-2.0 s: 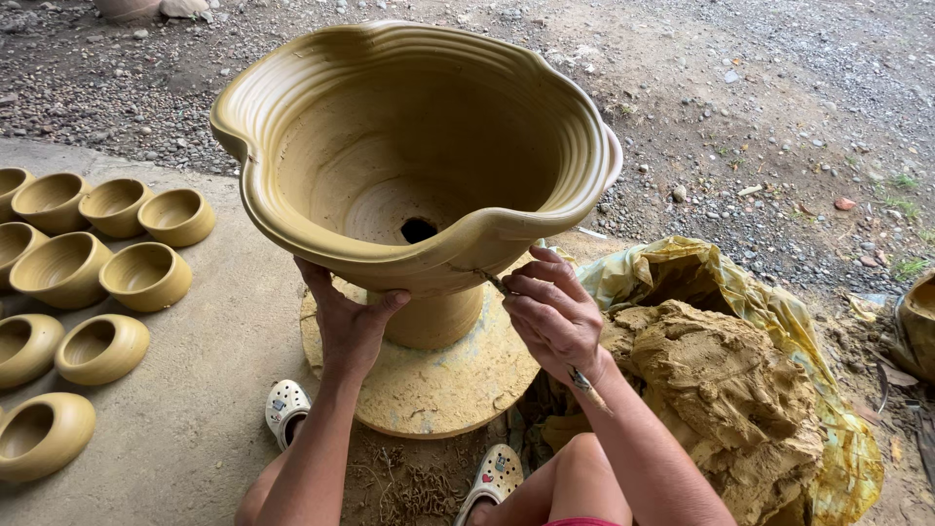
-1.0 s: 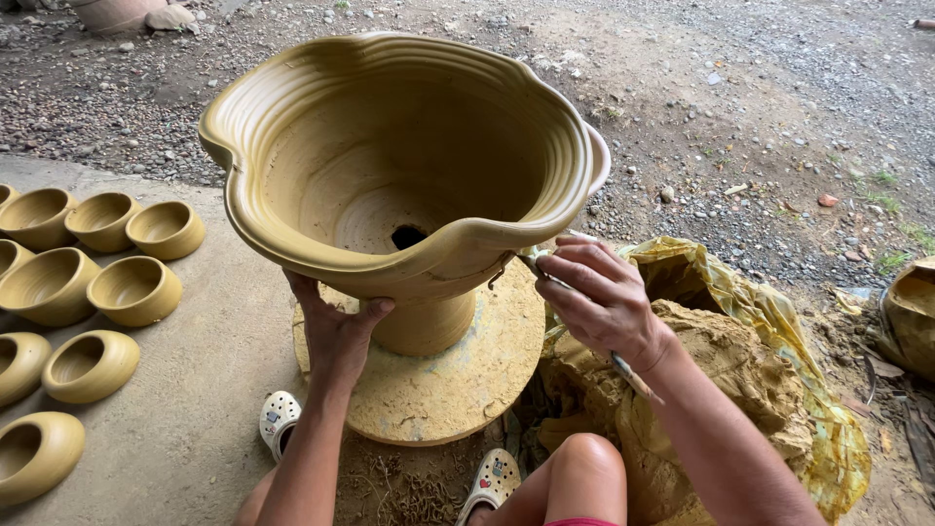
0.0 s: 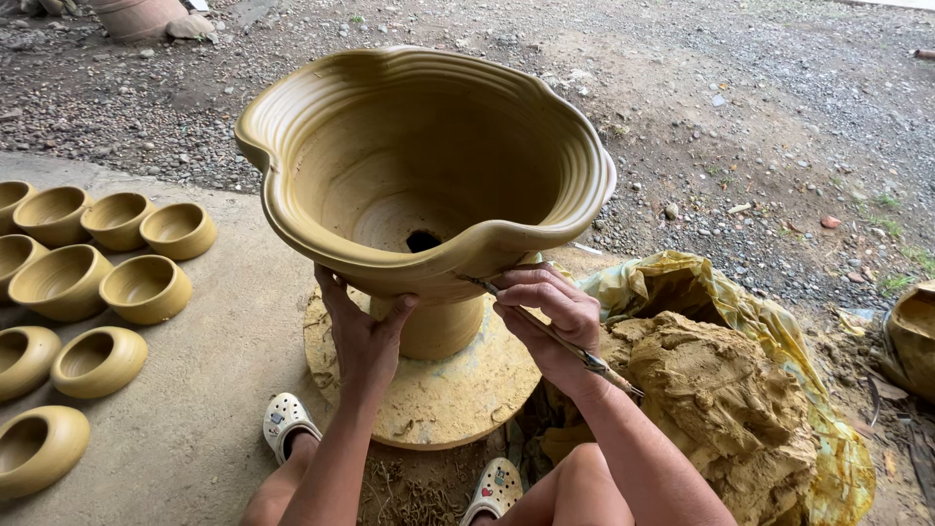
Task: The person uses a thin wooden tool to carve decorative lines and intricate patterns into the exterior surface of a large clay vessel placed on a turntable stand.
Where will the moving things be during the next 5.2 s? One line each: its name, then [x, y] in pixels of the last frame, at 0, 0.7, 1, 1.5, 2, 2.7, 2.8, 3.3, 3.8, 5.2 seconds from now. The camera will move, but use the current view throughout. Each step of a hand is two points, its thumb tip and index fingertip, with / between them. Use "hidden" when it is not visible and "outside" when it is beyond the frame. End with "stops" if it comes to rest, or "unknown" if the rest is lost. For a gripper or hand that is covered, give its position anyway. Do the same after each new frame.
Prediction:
thin wooden carving tool: [552, 333] [580, 325] [591, 327] [538, 345] [535, 352] [534, 361] [528, 363] [508, 418] [506, 396] [487, 359]
left hand: [417, 297]/[313, 253] [417, 296]/[315, 254] [414, 298]/[314, 256] [413, 300]/[316, 257] [414, 299]/[315, 257] [417, 301]/[317, 256] [416, 302]/[317, 258] [401, 333]/[387, 325] [389, 304]/[301, 253] [426, 298]/[320, 260]
right hand: [496, 303]/[501, 296] [524, 293]/[530, 283] [542, 293]/[548, 291] [516, 294]/[528, 297] [508, 295]/[520, 299] [502, 309]/[513, 313] [496, 308]/[507, 312] [467, 360]/[471, 365] [483, 354]/[493, 346] [477, 311]/[486, 317]

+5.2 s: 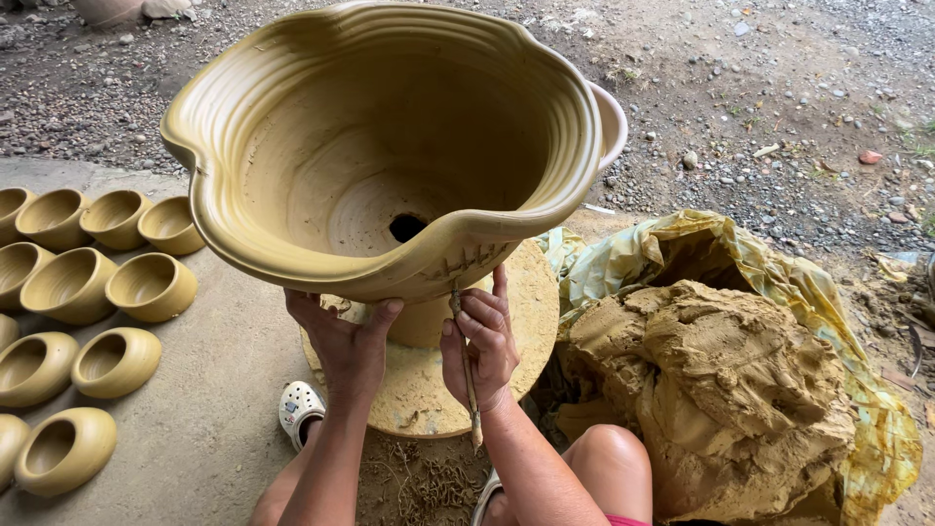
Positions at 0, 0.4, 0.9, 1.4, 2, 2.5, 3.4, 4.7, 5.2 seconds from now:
thin wooden carving tool: [467, 368] [480, 360] [512, 363] [504, 357] [488, 371] [526, 448] [505, 367] [553, 469] [495, 371]
large wavy-rimmed clay vessel: [392, 164] [395, 164] [394, 160] [388, 163] [390, 167] [394, 183] [391, 172] [396, 174] [391, 168]
left hand: [399, 302]/[285, 267] [399, 302]/[290, 264] [394, 300]/[284, 263] [387, 304]/[281, 268] [387, 305]/[286, 265] [434, 383]/[450, 403] [380, 310]/[277, 264] [374, 376]/[325, 340] [378, 311]/[271, 260]
right hand: [454, 315]/[463, 322] [457, 318]/[465, 321] [482, 317]/[485, 318] [481, 307]/[493, 310] [462, 326]/[467, 326] [471, 422]/[478, 419] [476, 321]/[484, 320] [500, 415]/[505, 412] [464, 324]/[471, 325]

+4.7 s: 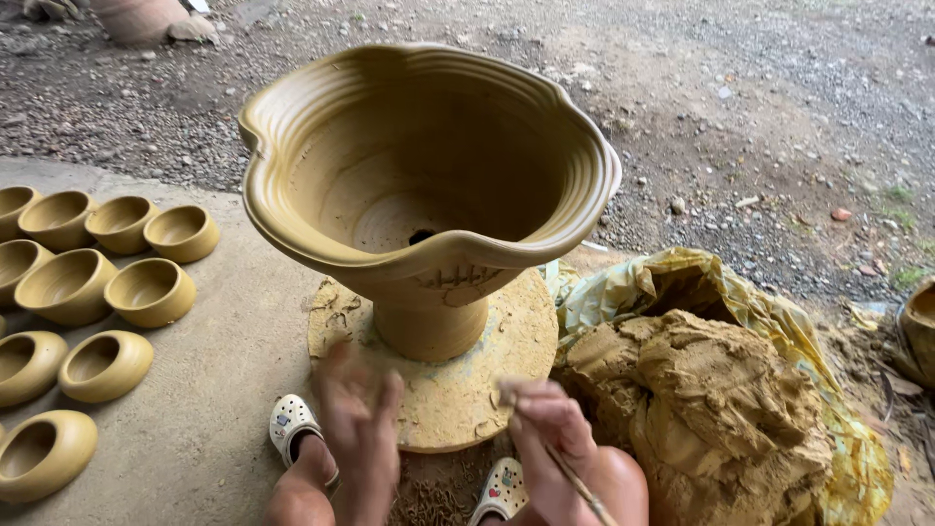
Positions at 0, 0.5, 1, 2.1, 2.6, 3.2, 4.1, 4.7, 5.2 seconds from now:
thin wooden carving tool: [564, 465] [514, 370] [506, 378] [510, 369] [540, 363] [504, 367] [544, 386] [532, 367] [595, 344]
left hand: [397, 373]/[348, 340] [402, 313]/[300, 263] [401, 315]/[301, 264] [379, 311]/[300, 258] [369, 300]/[298, 247] [381, 301]/[310, 245] [374, 304]/[290, 245] stops
right hand: [513, 415]/[520, 410] [485, 327]/[493, 327] [482, 336]/[489, 335] [480, 327]/[482, 329] [506, 320]/[506, 321] [474, 319]/[475, 318] [500, 330]/[501, 326] [490, 320]/[491, 317] [549, 298]/[546, 293]

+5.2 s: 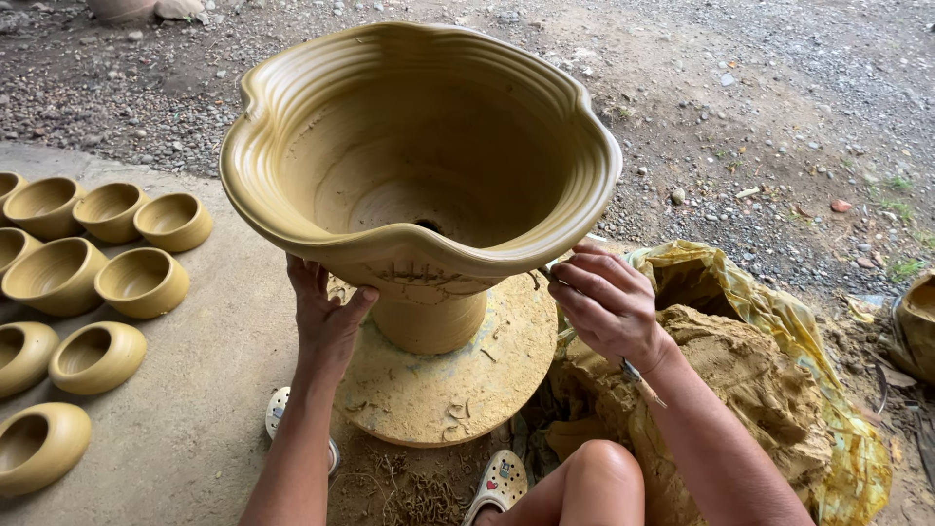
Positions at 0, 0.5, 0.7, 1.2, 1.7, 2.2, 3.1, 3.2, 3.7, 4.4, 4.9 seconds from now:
thin wooden carving tool: [602, 339] [566, 435] [526, 454] [527, 367] [552, 346] [542, 344] [531, 385] [562, 366] [550, 347] [563, 369] [555, 355]
round clay-covered turntable: [430, 349] [430, 349] [430, 349] [430, 349] [451, 335] [458, 331] [471, 329] stops
left hand: [377, 294]/[292, 235] [430, 372]/[413, 334] [452, 392]/[462, 401] [400, 310]/[277, 266] [423, 291]/[324, 229] [440, 293]/[346, 242] [440, 295]/[319, 251] [441, 294]/[316, 254] [453, 294]/[328, 251] [450, 293]/[318, 261] [472, 291]/[331, 263]
right hand: [554, 290]/[552, 286] [502, 377]/[507, 383] [481, 428]/[483, 420] [498, 321]/[508, 318] [533, 305]/[542, 299] [527, 297]/[537, 297] [492, 320]/[489, 336] [538, 308]/[543, 315] [530, 296]/[544, 295] [540, 316]/[545, 322] [541, 292]/[549, 292]

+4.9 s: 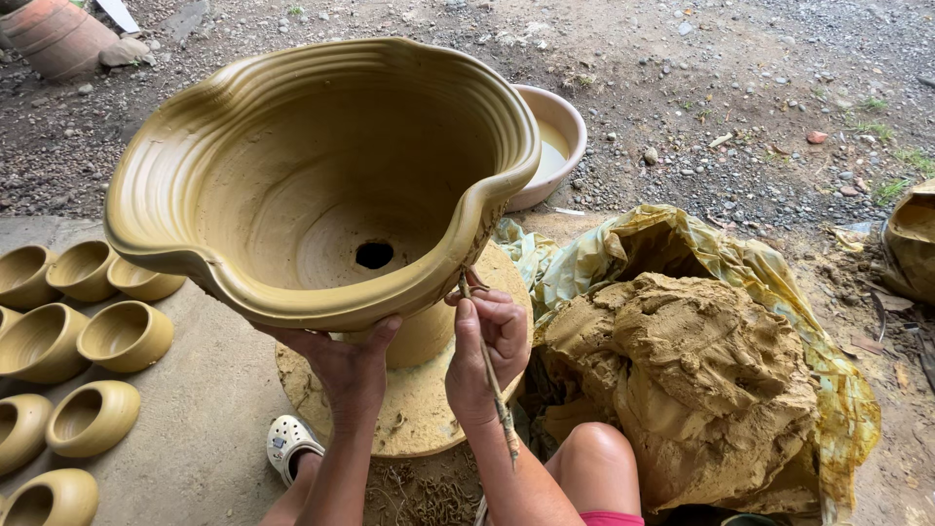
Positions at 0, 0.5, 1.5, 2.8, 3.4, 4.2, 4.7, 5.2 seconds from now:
thin wooden carving tool: [489, 373] [441, 411] [485, 390] [478, 377] [469, 382] [465, 383] [463, 396] [469, 382]
large wavy-rimmed clay vessel: [337, 194] [338, 193] [337, 196] [334, 191] [331, 193] [323, 196] stops
round clay-covered turntable: [405, 358] [405, 358] [405, 358] [396, 358] [389, 361] [375, 370] [368, 381] [362, 379]
left hand: [399, 317]/[247, 311] [409, 318]/[255, 310] [396, 321]/[241, 308] [385, 322]/[243, 308] [367, 324]/[233, 298] [370, 327]/[228, 312] [355, 342]/[219, 312] [367, 338]/[236, 322]
right hand: [468, 308]/[476, 307] [417, 332]/[422, 339] [446, 313]/[453, 319] [445, 322]/[453, 324] [429, 330]/[434, 340] [425, 332]/[430, 338] [427, 341]/[433, 346] [437, 336]/[442, 340]

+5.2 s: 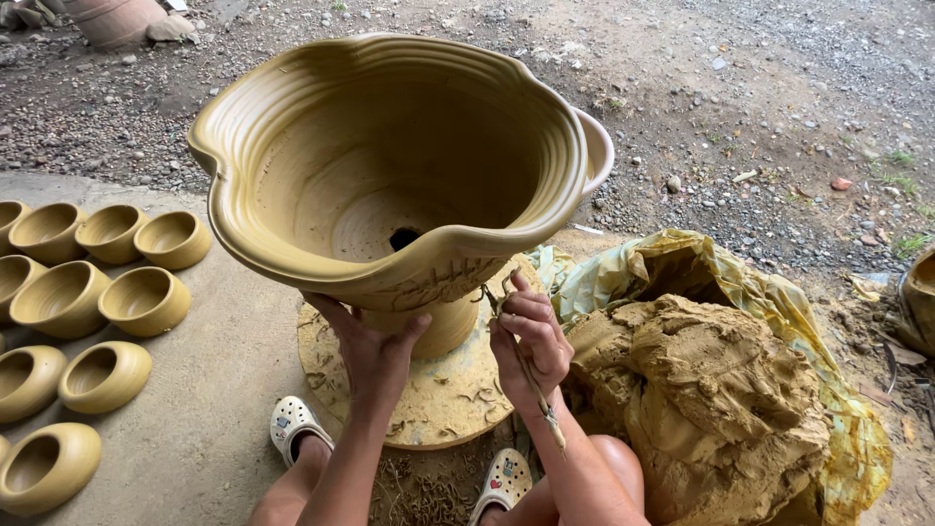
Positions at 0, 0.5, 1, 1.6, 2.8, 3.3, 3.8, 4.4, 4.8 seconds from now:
thin wooden carving tool: [524, 365] [520, 363] [524, 359] [543, 366] [489, 453] [520, 433] [567, 425] [577, 408] [569, 375]
left hand: [427, 315]/[302, 288] [416, 309]/[299, 275] [412, 309]/[292, 270] [405, 310]/[288, 265] [423, 373]/[441, 375] [445, 366]/[459, 364] [388, 305]/[312, 285] [387, 302]/[296, 289] [435, 307]/[314, 281]
right hand: [496, 320]/[504, 323] [484, 309]/[490, 311] [490, 307]/[495, 309] [503, 311]/[510, 312] [449, 420]/[447, 417] [462, 405]/[472, 398] [515, 384]/[517, 381] [536, 369]/[539, 358] [532, 336]/[540, 328]

